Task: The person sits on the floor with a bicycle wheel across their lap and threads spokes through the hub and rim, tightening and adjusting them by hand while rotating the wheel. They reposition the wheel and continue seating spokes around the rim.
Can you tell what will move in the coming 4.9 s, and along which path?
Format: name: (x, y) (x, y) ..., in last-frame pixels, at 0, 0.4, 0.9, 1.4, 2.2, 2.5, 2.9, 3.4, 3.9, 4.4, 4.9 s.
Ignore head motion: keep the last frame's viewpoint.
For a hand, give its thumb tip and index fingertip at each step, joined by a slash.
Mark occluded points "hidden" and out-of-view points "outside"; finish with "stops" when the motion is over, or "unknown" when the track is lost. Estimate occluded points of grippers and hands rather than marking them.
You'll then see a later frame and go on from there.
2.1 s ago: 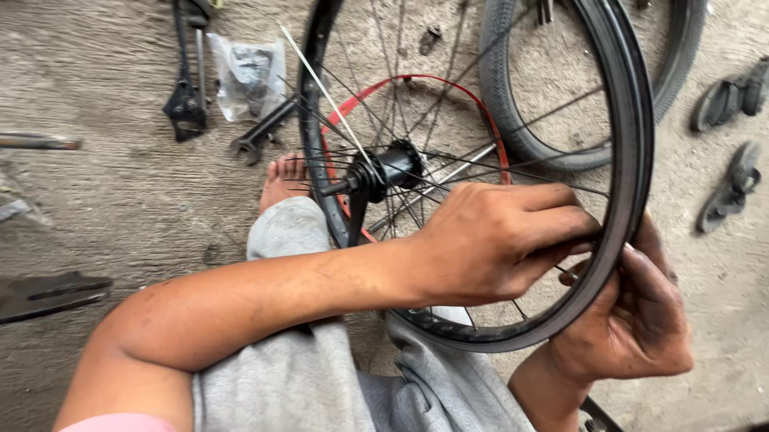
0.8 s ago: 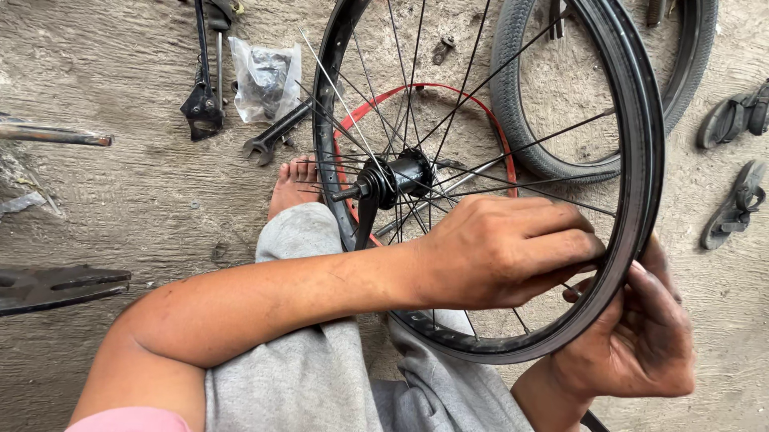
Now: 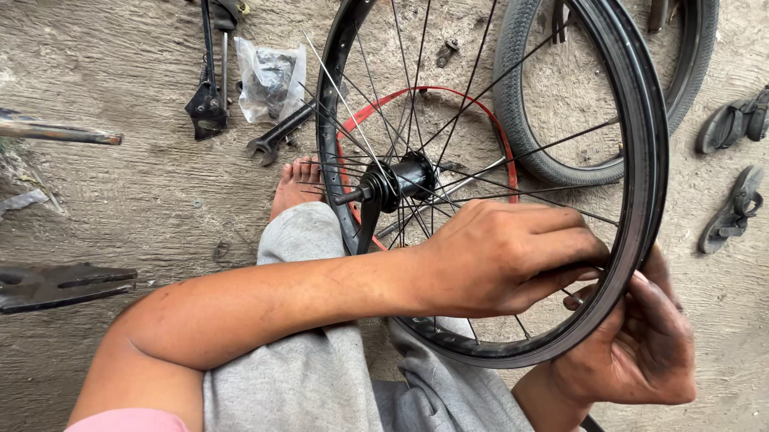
black spoked bicycle wheel: (476, 168) (476, 170) (462, 168) (472, 171) (468, 178) (507, 179) (466, 164) (418, 204) (391, 205) (462, 197) (473, 199)
left hand: (586, 284)/(591, 258) (585, 282)/(592, 266) (527, 286)/(546, 265) (520, 282)/(539, 266) (545, 204)/(562, 168) (518, 191)/(534, 144) (434, 216)/(439, 163) (366, 211)/(404, 159) (318, 239)/(374, 174) (471, 254)/(504, 213) (525, 269)/(556, 244)
right hand: (624, 289)/(641, 278) (620, 290)/(633, 280) (557, 299)/(575, 285) (545, 294)/(569, 281) (553, 312)/(563, 293) (579, 305)/(601, 280) (430, 238)/(435, 230) (420, 306)/(426, 289) (427, 303)/(434, 295) (443, 287)/(447, 282) (583, 293)/(612, 264)

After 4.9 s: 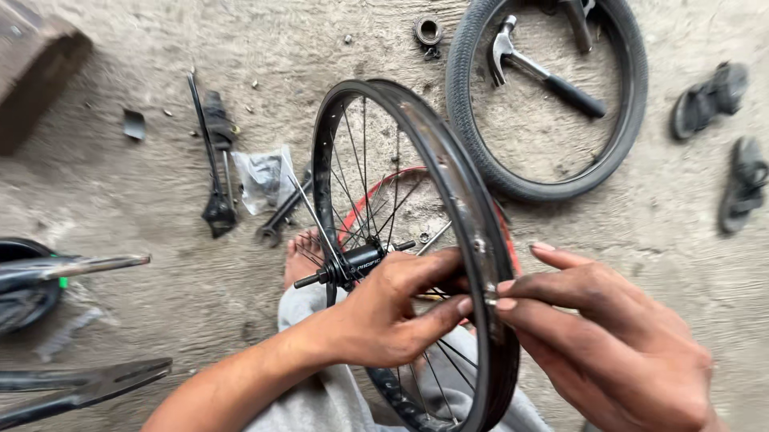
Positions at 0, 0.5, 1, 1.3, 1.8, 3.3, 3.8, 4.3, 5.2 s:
black spoked bicycle wheel: (406, 258) (380, 253) (393, 244) (395, 242) stops
left hand: (467, 306)/(488, 278) (478, 298)/(490, 265) (493, 289)/(512, 255) (500, 288)/(518, 250) (506, 289)/(521, 254) (506, 301)/(525, 270) (502, 299)/(522, 273) (503, 301)/(506, 277) (504, 307)/(525, 277)
right hand: (507, 318)/(513, 291) (506, 303)/(516, 284) (549, 295)/(554, 281) (551, 282)/(562, 279) (554, 284)/(569, 278) (550, 278)/(566, 277) (544, 280)/(568, 280) (558, 293)/(576, 281) (565, 300)/(578, 279)

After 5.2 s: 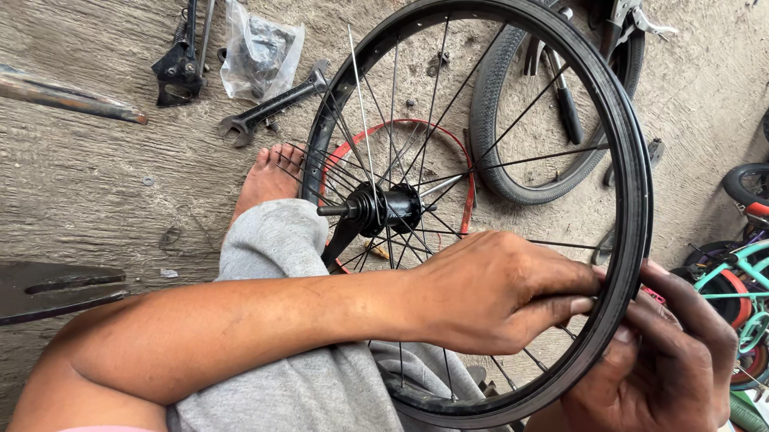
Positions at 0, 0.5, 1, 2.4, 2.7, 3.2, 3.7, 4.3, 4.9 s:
left hand: (578, 312)/(603, 289) (573, 314)/(586, 295) (578, 327)/(601, 292) (580, 327)/(582, 311) (581, 323)/(588, 303) (573, 329)/(574, 308) (569, 332)/(595, 304) stops
right hand: (627, 319)/(631, 301) (604, 305)/(615, 302) (601, 316)/(617, 307) (599, 320)/(614, 300) (598, 317)/(612, 301) (596, 319)/(611, 304) (592, 320)/(610, 304) (587, 328)/(614, 304) (584, 322)/(610, 303)

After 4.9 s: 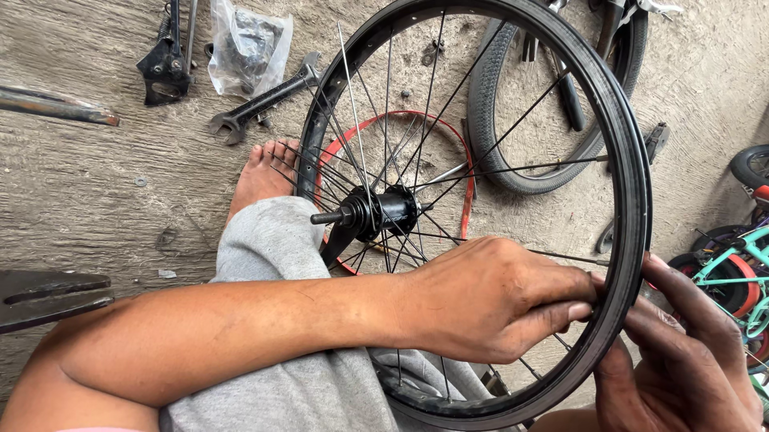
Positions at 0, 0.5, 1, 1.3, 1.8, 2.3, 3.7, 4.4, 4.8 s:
black spoked bicycle wheel: (454, 211) (454, 212) (455, 211) (454, 219) (453, 214) (447, 205) (442, 201) stops
left hand: (580, 325)/(597, 298) (578, 324)/(600, 305) (566, 318)/(586, 296) (545, 342)/(549, 338) (564, 337)/(579, 308) (564, 296)/(570, 270) (560, 292)/(577, 267) (560, 297)/(569, 270) (555, 290)/(572, 281)
right hand: (589, 314)/(617, 294) (590, 313)/(621, 294) (599, 315)/(619, 296) (584, 349)/(606, 337) (588, 325)/(611, 320) (586, 290)/(601, 287) (594, 295)/(605, 289) (589, 289)/(598, 289) (585, 298)/(598, 292)

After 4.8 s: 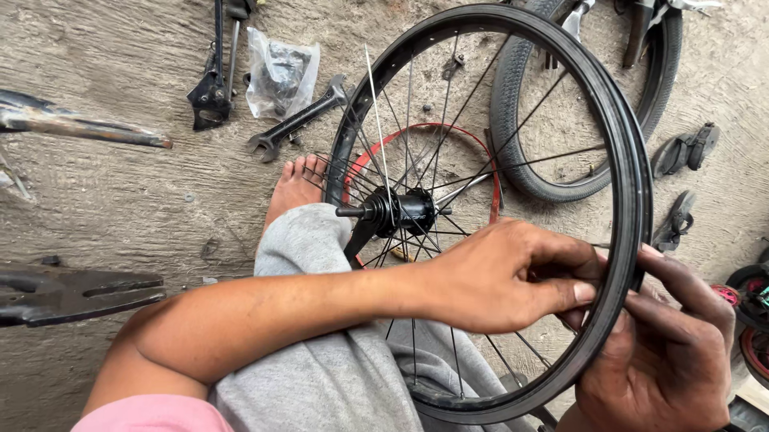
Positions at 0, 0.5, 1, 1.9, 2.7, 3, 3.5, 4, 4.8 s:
black spoked bicycle wheel: (471, 212) (471, 212) (481, 190) (487, 188) (464, 216) (449, 238) (433, 236) (423, 238) (430, 242)
left hand: (587, 294)/(605, 285) (584, 287)/(599, 266) (542, 220)/(548, 208) (476, 155)/(498, 141) (373, 148)/(352, 112) (383, 172)/(368, 152) (389, 173)/(375, 156) (372, 175)/(360, 156) (433, 245)/(449, 226)
right hand: (618, 301)/(632, 296) (628, 295)/(641, 271) (618, 259)/(659, 215) (620, 242)/(647, 211) (551, 271)/(556, 243) (523, 283)/(527, 261) (490, 275)/(489, 261) (478, 271)/(478, 264) (480, 278)/(471, 270)

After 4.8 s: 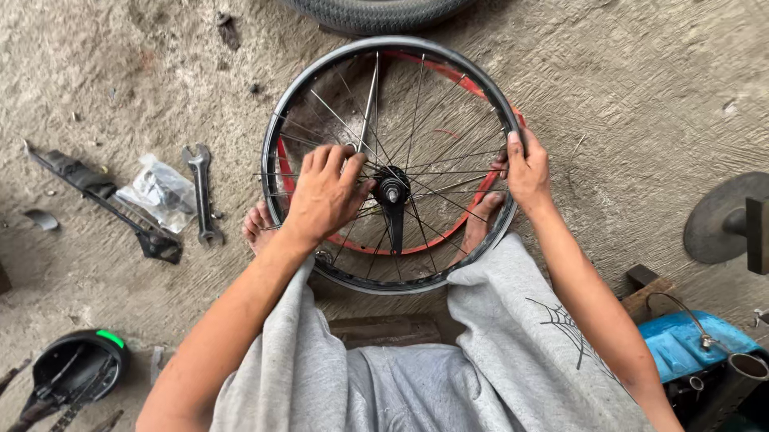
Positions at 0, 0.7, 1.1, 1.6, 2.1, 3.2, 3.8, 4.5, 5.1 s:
left hand: (370, 184)/(364, 153) (370, 167)/(389, 129) (337, 155)/(352, 152) (352, 147)/(362, 138) (378, 145)/(391, 126) (358, 166)/(365, 155) (346, 183)/(349, 174) (343, 193)/(347, 185) (361, 164)/(345, 152)
right hand: (513, 135)/(505, 131) (401, 154)/(410, 135) (407, 152)/(410, 140) (422, 150)/(417, 139) (408, 159)/(407, 150) (390, 165)/(384, 160) (379, 170)/(387, 168) (379, 177)/(391, 171) (387, 165)/(394, 163)

